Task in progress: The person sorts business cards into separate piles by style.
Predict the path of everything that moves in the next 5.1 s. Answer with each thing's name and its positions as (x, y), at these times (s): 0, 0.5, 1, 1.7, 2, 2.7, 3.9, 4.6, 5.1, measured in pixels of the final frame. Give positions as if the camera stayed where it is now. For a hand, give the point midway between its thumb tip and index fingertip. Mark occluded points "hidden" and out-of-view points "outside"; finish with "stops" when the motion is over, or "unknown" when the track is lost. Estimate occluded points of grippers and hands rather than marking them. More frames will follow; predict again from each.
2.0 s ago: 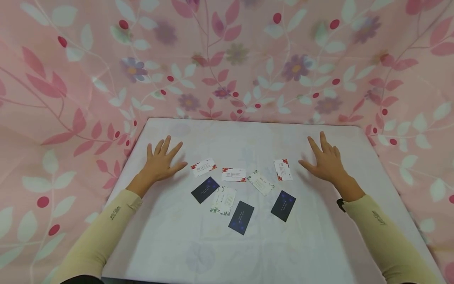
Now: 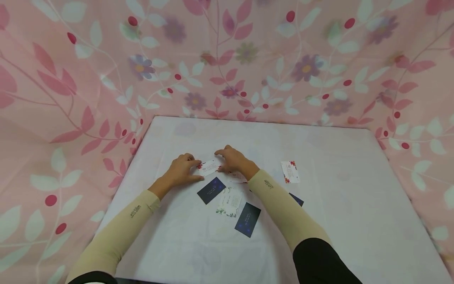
white business card with red flowers: (209, 166) (209, 166) (209, 166) (208, 162) (205, 160) (199, 153) stops
left hand: (200, 171) (200, 169) (200, 169) (200, 165) (197, 162) (190, 154) stops
right hand: (214, 163) (214, 164) (213, 165) (212, 156) (209, 158) (203, 155) stops

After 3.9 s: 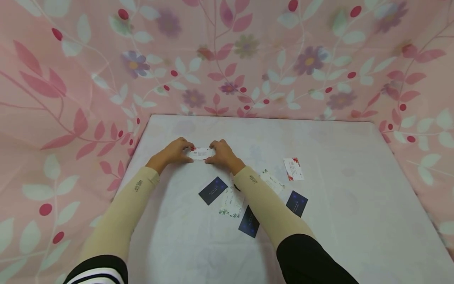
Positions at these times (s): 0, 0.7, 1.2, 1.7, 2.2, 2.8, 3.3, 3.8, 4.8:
right hand: (206, 154) (206, 155) (207, 154) (207, 153) (209, 144) (254, 145) (273, 152) (280, 163) (257, 172)

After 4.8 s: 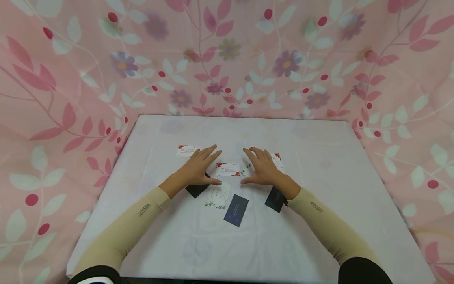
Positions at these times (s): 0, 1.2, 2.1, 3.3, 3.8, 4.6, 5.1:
white business card with red flowers: (228, 170) (227, 170) (226, 165) (203, 158) (191, 151) stops
left hand: (219, 168) (223, 172) (219, 166) (195, 159) (183, 153) stops
right hand: (241, 166) (230, 172) (229, 168) (210, 161) (198, 153) (194, 151) (194, 151)

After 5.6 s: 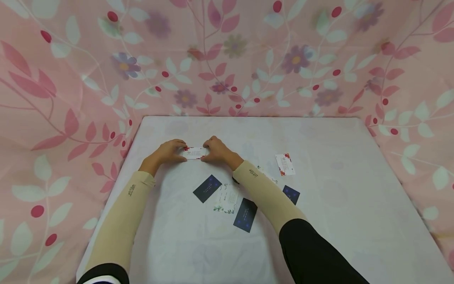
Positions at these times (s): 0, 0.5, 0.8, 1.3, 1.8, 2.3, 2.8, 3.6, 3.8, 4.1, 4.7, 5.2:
left hand: (184, 153) (184, 153) (184, 153) (184, 153) (184, 153) (187, 149) (184, 138) (184, 138) (189, 140) (201, 142) (229, 146) (257, 144)
right hand: (200, 153) (200, 154) (201, 153) (200, 154) (201, 154) (200, 152) (204, 145) (223, 141) (235, 140) (256, 140) (285, 155) (291, 161)

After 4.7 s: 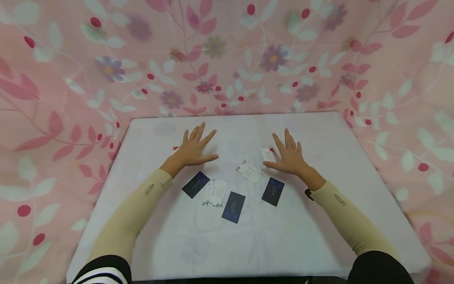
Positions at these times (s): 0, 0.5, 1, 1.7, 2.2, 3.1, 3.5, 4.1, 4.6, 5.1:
white business card with red flowers: (269, 156) (269, 156) (269, 156) (271, 158) (270, 157) (272, 157) (271, 154) (264, 149) (246, 144) (223, 142)
left hand: (214, 143) (241, 140) (259, 145) (268, 153) (266, 154) (264, 155) (263, 153) (256, 149) (238, 144) (214, 144)
right hand: (267, 149) (274, 154) (277, 157) (274, 164) (272, 164) (276, 162) (277, 159) (270, 153) (252, 148) (229, 145)

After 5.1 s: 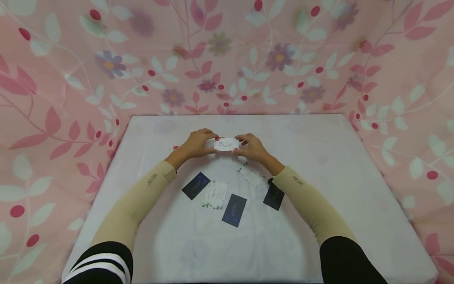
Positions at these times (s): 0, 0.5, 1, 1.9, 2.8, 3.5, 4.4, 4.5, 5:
white business card with red flowers: (226, 144) (204, 145) (188, 147) (183, 151) stops
left hand: (216, 144) (194, 145) (178, 148) (173, 152) (173, 152) (173, 151) (174, 150) (173, 149) (170, 147)
right hand: (231, 146) (209, 146) (193, 148) (188, 151) (189, 151) (189, 151) (190, 150) (190, 149) (196, 140)

